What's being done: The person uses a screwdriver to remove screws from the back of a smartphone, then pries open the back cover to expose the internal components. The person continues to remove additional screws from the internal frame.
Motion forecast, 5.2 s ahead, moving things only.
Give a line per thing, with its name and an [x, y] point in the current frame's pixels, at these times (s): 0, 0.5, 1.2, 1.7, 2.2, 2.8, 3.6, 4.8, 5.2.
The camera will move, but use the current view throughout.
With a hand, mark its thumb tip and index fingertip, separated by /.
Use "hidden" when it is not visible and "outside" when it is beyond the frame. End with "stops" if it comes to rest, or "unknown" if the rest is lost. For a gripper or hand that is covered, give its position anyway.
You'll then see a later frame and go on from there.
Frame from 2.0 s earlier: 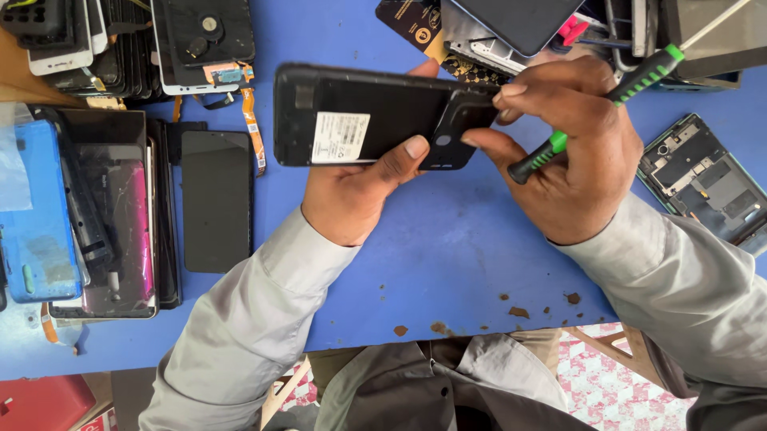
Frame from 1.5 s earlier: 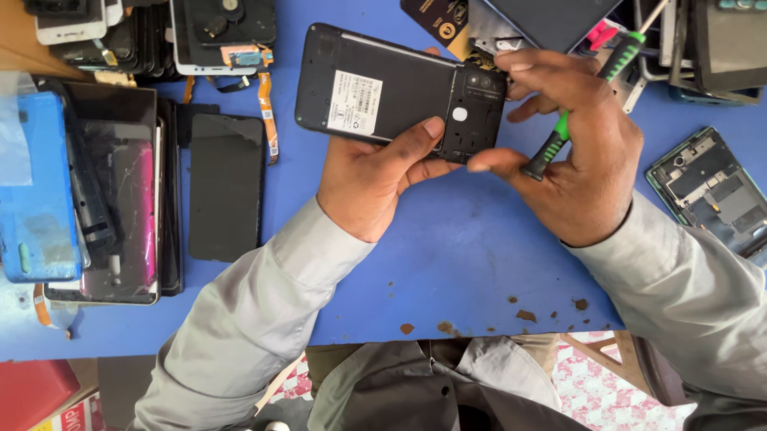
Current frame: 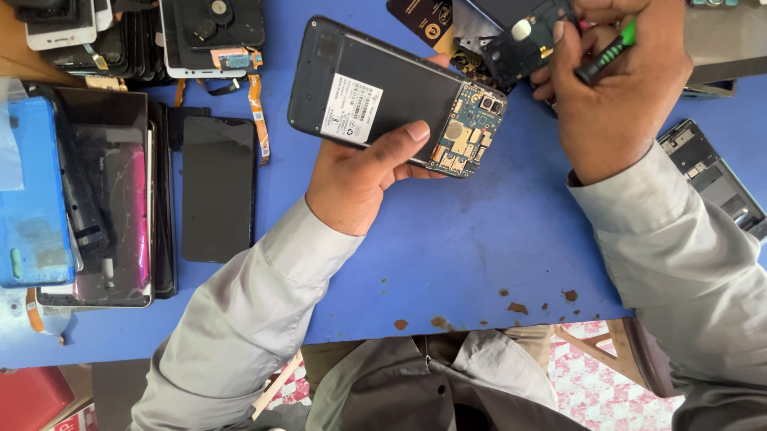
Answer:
black smartphone with white battery label: [395, 98] [385, 91] [381, 86] [400, 88] [408, 105] [407, 99] [425, 89] [466, 180] [467, 186]
green and black screwdriver: [621, 44] [636, 26] [643, 52] [551, 85] [564, 72] [552, 82] [564, 69] [575, 90] [564, 91]
black plastic motherboard cover: [527, 43] [539, 23] [524, 24] stops
left hand: [421, 129]/[431, 75] [407, 110]/[418, 62] [389, 96]/[409, 54] [436, 142]/[429, 82] [442, 145]/[434, 80] [438, 154]/[442, 115] [417, 155]/[422, 106] [451, 155]/[471, 166] [427, 130]/[450, 174]
right hand: [566, 32]/[597, 18] [581, 30]/outside [554, 54]/[611, 14] [466, 160]/[500, 61] [494, 116]/[523, 54] [480, 132]/[508, 62] [486, 116]/[520, 47] [508, 116]/[529, 72] [497, 110]/[517, 75]

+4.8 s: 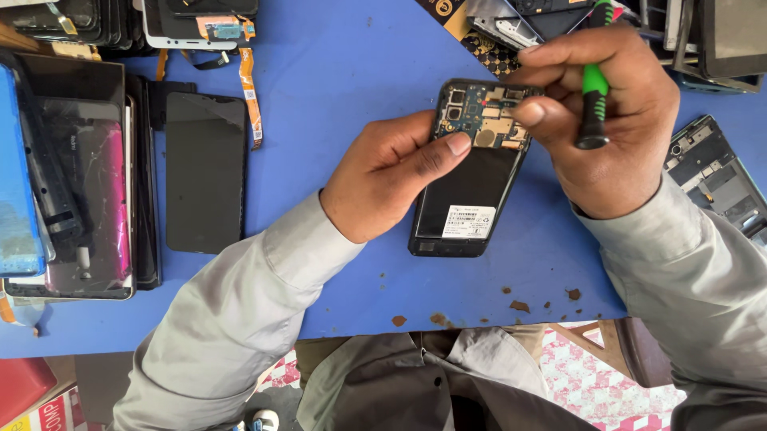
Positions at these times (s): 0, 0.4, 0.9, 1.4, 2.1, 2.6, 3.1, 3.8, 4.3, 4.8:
black smartphone with white battery label: [472, 170] [473, 176] [478, 177] [485, 188] [482, 183] [478, 171] [478, 173] [432, 64] [389, 40] [333, 37]
green and black screwdriver: [596, 77] [583, 78] [582, 78] [581, 80] [591, 78] [577, 87] [576, 91] [617, 55] [620, 52] [517, 81]
left hand: [458, 142]/[477, 154] [436, 115]/[455, 163] [418, 100]/[473, 151] [415, 98]/[480, 151] [464, 144]/[481, 168] [462, 135]/[479, 158] [466, 145]/[474, 147] [364, 45]/[385, 32] [276, 32]/[280, 3] [258, 7]/[282, 17]
right hand: [521, 103]/[547, 55] [509, 95]/[533, 58] [505, 96]/[532, 63] [510, 101]/[530, 69] [573, 76]/[537, 75] [511, 111]/[525, 71] [507, 114]/[517, 72] [544, 64]/[571, 32] [570, 39]/[575, 31] [462, 142]/[462, 129]

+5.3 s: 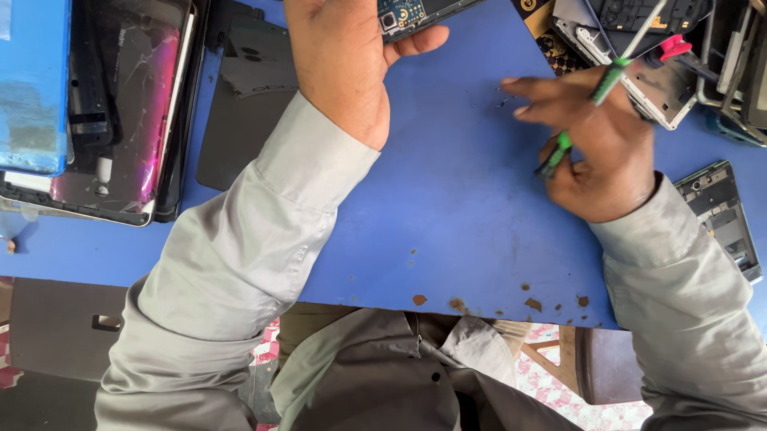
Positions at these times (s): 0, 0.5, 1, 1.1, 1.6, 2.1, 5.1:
green and black screwdriver: [604, 86] [583, 86] [587, 89] [587, 85] [584, 81] [629, 74] [636, 71]
small cluster of tiny screws: [500, 101] [499, 101] [500, 99] [500, 93] [500, 87] [511, 88] [511, 88]
right hand: [568, 150]/[531, 114] [567, 137]/[521, 113] [571, 140]/[526, 125] [571, 138]/[530, 121] [572, 146]/[530, 119] [599, 126]/[568, 116] [584, 112]/[570, 101]

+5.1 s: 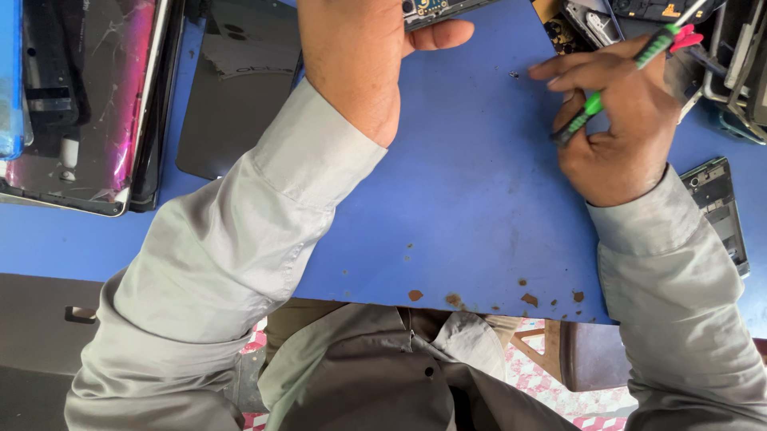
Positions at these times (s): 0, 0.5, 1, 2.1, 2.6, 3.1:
green and black screwdriver: [641, 60] [656, 54] [615, 43] [624, 47] [637, 40] [620, 44]
small cluster of tiny screws: [514, 74] [514, 74] [516, 73] [516, 65] [516, 56] [515, 54]
right hand: [584, 102]/[572, 90] [554, 92]/[596, 64] [538, 74]/[562, 62] [582, 104]/[561, 88] [588, 104]/[563, 85] [587, 107]/[555, 84]

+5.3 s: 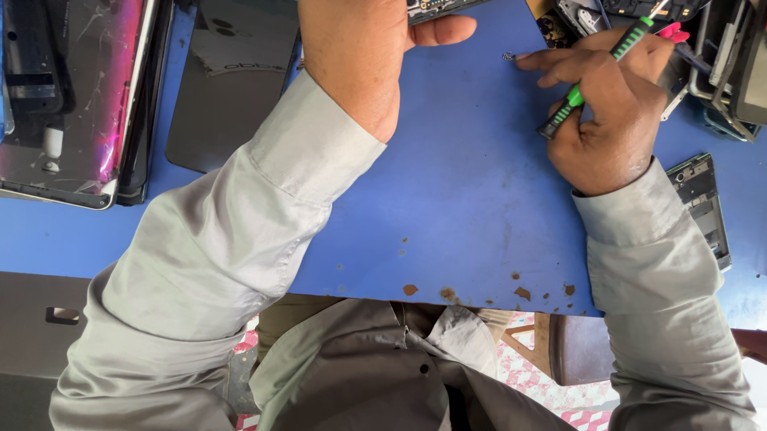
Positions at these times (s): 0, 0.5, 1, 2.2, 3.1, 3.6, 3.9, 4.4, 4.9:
black smartphone with white battery label: hidden [443, 8] hidden [444, 11] [443, 7] [508, 36] [509, 79] [494, 123] [487, 125]
green and black screwdriver: [623, 48] [626, 45] [620, 47] [628, 49] [633, 44] [715, 73] [676, 74] [609, 90] [611, 87]
right hand: [587, 107]/[558, 88] [586, 108]/[559, 88] [585, 108]/[554, 87] [589, 105]/[560, 92] [591, 93]/[559, 85] [692, 46]/[692, 36] [652, 54]/[644, 43] [566, 77]/[567, 73] [566, 75]/[563, 70]

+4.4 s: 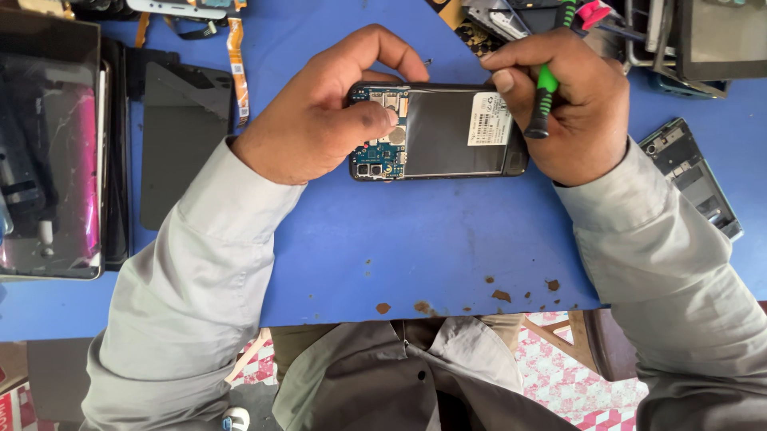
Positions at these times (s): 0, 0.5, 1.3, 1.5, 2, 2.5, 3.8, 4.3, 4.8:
black smartphone with white battery label: [439, 132] [436, 133] [417, 177] [412, 182] [395, 202] [400, 205] stops
green and black screwdriver: [549, 74] [549, 71] [513, 89] [539, 79] [576, 90] [582, 97] [570, 94] stops
left hand: [383, 124]/[415, 84] [373, 137]/[426, 82] [374, 169]/[414, 132] [361, 174]/[403, 137] [357, 206]/[376, 160] [357, 213]/[369, 174] [358, 204]/[357, 169] stops
right hand: [503, 71]/[504, 67] [501, 69]/[499, 65] [471, 104]/[464, 101] [501, 80]/[496, 78] [567, 109]/[561, 52] [582, 110]/[566, 62] [572, 99]/[549, 67] [575, 110]/[544, 72] [549, 91]/[538, 70]

